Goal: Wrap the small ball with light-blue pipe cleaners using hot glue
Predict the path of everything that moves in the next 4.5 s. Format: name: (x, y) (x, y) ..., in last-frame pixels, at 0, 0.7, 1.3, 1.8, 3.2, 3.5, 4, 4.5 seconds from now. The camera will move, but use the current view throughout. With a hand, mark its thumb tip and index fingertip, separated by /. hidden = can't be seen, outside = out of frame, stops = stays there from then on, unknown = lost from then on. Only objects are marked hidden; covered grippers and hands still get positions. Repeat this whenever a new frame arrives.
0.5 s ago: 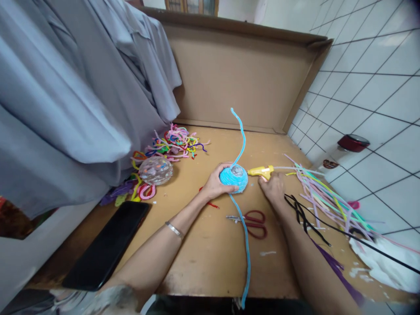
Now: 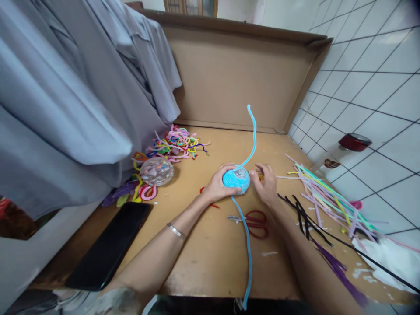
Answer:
yellow hot glue gun: (260, 174) (264, 177) (269, 180) stops
left hand: (241, 192)/(237, 170) (241, 194)/(241, 172) (241, 188)/(240, 172) (234, 173)/(238, 172) (233, 176)/(234, 170) (233, 175)/(234, 175) (227, 169)/(236, 174) (233, 177)/(236, 174)
right hand: (253, 172)/(253, 166) (244, 173)/(246, 176) (242, 175)/(244, 179) (240, 176)/(242, 181) stops

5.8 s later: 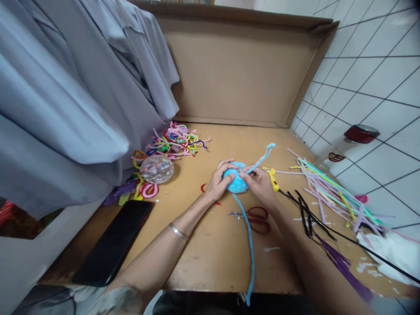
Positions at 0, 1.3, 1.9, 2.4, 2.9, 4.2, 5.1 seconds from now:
yellow hot glue gun: (272, 176) (272, 176) (272, 176) (272, 176) (265, 172) (282, 170) (285, 174)
left hand: (234, 174)/(238, 170) (243, 191)/(238, 166) (240, 190)/(240, 166) (238, 188)/(236, 165) stops
right hand: (240, 173)/(241, 174) (245, 172)/(238, 164) (239, 163)/(243, 159) (258, 163)/(257, 157) (266, 178)/(268, 177) (287, 176)/(290, 171) (241, 161)/(241, 161)

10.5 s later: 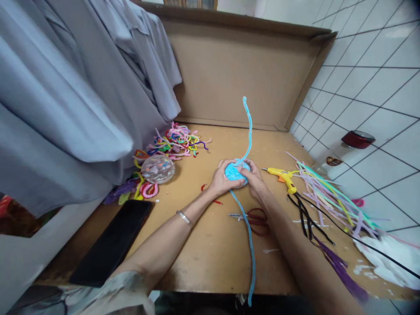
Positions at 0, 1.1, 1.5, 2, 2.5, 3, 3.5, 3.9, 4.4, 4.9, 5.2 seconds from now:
small ball wrapped in light-blue pipe cleaner: (237, 172) (237, 172) (237, 174) (242, 180) (242, 178) (239, 175) (236, 171) (237, 172) (237, 172) (239, 176) (240, 176)
left hand: (243, 182)/(236, 163) (242, 182)/(234, 163) (242, 186)/(236, 165) (243, 195)/(244, 173) (244, 193)/(244, 170) (243, 187)/(240, 166) (242, 180)/(234, 163) (242, 182)/(237, 164) (244, 183)/(237, 164) (243, 188)/(239, 167) (244, 189)/(242, 168)
right hand: (237, 169)/(242, 161) (238, 169)/(242, 161) (246, 167)/(247, 165) (245, 167)/(249, 170) (247, 162)/(250, 166) (253, 163)/(242, 167) (244, 174)/(237, 170) (241, 174)/(237, 173) (249, 172)/(243, 170) (254, 167)/(245, 166) (249, 168)/(240, 168)

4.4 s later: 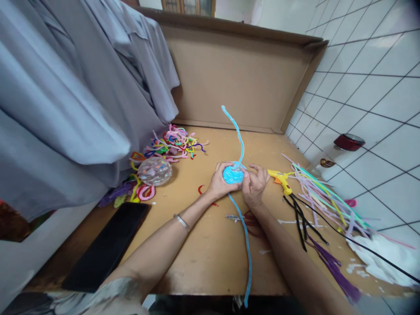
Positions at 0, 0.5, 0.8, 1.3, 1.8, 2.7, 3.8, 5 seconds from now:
right hand: (246, 175)/(240, 172) (250, 169)/(242, 169) (246, 170)/(237, 170) (244, 170)/(234, 169) (241, 171)/(232, 170) (241, 170)/(240, 171) (236, 173)/(237, 165) (236, 173)/(235, 168)

